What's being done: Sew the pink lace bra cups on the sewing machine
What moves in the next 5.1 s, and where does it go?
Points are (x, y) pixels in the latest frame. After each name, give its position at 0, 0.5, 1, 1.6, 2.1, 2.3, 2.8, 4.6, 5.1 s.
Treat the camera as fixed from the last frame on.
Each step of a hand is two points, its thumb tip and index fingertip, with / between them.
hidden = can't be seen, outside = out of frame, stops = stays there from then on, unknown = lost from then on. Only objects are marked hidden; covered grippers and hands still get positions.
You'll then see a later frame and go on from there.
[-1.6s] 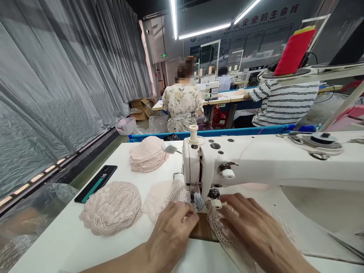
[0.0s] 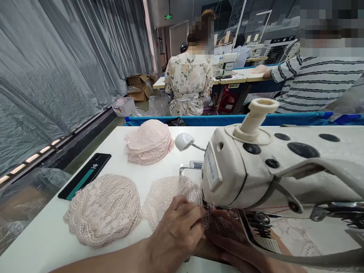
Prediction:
left hand: (206, 225)/(205, 227) (208, 223)/(209, 225) (208, 222)/(211, 224) (207, 222)/(212, 222) (211, 229)/(213, 221) (209, 227)/(212, 222) (209, 231)/(212, 221) (210, 229)/(210, 228) (209, 225)/(210, 225)
right hand: (228, 250)/(217, 234) (228, 241)/(220, 224) (227, 232)/(215, 218) (232, 239)/(221, 221) (228, 236)/(217, 217) (224, 232)/(218, 218) (222, 228)/(211, 220) unknown

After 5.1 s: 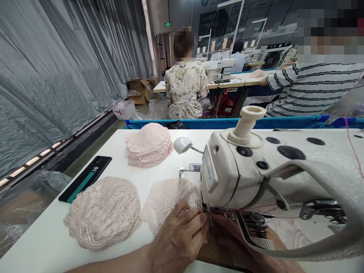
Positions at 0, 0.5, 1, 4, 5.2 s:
pink lace bra cup: (250, 235) (250, 236) (251, 236) outside (217, 245)
left hand: (208, 228)/(209, 227) (208, 228)/(211, 225) (209, 233)/(211, 224) (203, 261)/(211, 245) (201, 240)/(205, 229)
right hand: (229, 237)/(213, 221) (229, 236)/(217, 221) (227, 231)/(212, 217) (251, 257)/(236, 262) (228, 223)/(216, 227)

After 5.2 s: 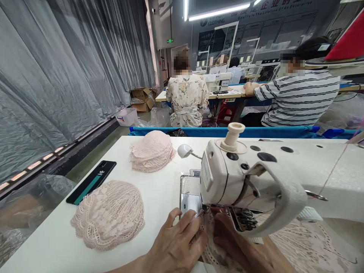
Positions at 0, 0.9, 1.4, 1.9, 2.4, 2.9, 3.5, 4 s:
pink lace bra cup: (216, 244) (218, 234) (220, 234) (219, 234) (212, 229) (209, 233) stops
left hand: (201, 240)/(205, 230) (204, 237)/(212, 236) (206, 240)/(209, 240) (213, 248)/(214, 245) (201, 225)/(207, 221) (202, 222)/(206, 216) (202, 222)/(209, 216) (205, 227)/(210, 222)

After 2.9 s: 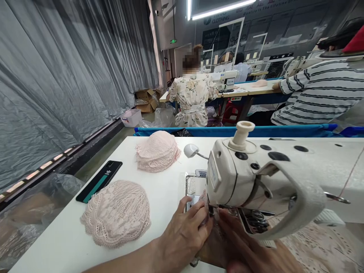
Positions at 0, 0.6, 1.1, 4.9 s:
pink lace bra cup: (216, 235) (216, 235) (217, 236) (209, 251)
left hand: (209, 224)/(214, 218) (209, 223)/(216, 217) (212, 228)/(217, 224) unknown
right hand: (224, 266)/(222, 224) (224, 265)/(217, 224) (226, 264)/(219, 232) (212, 247)/(212, 232)

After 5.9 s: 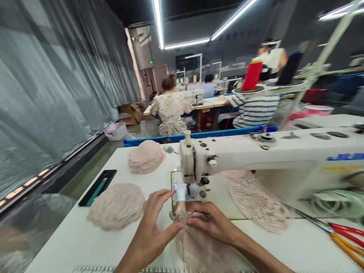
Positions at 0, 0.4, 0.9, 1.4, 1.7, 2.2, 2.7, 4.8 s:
pink lace bra cup: (202, 246) (183, 242) (190, 241) (189, 241) (189, 227) (190, 219) (191, 200) (182, 194)
left hand: (180, 227)/(173, 201) (180, 225)/(171, 230) (190, 227)/(174, 227) (188, 226)/(185, 224) (179, 201)/(182, 206) (187, 206)/(189, 209) unknown
right hand: (184, 220)/(189, 226) (191, 231)/(196, 225) (194, 216)/(200, 225) unknown

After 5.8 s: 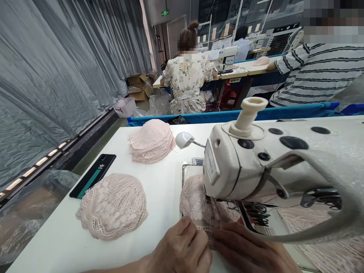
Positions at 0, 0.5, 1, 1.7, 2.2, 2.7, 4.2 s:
pink lace bra cup: (202, 205) (201, 203) (200, 201) (197, 187) (197, 190) (194, 180) (170, 270)
left hand: (205, 241)/(202, 249) (205, 237)/(206, 237) (207, 230)/(210, 224) (208, 214)/(209, 211) (200, 225)/(202, 219) (193, 212)/(198, 203) (196, 226)/(203, 215)
right hand: (233, 249)/(212, 248) (230, 252)/(210, 244) (225, 265)/(215, 238) (222, 252)/(213, 212) unknown

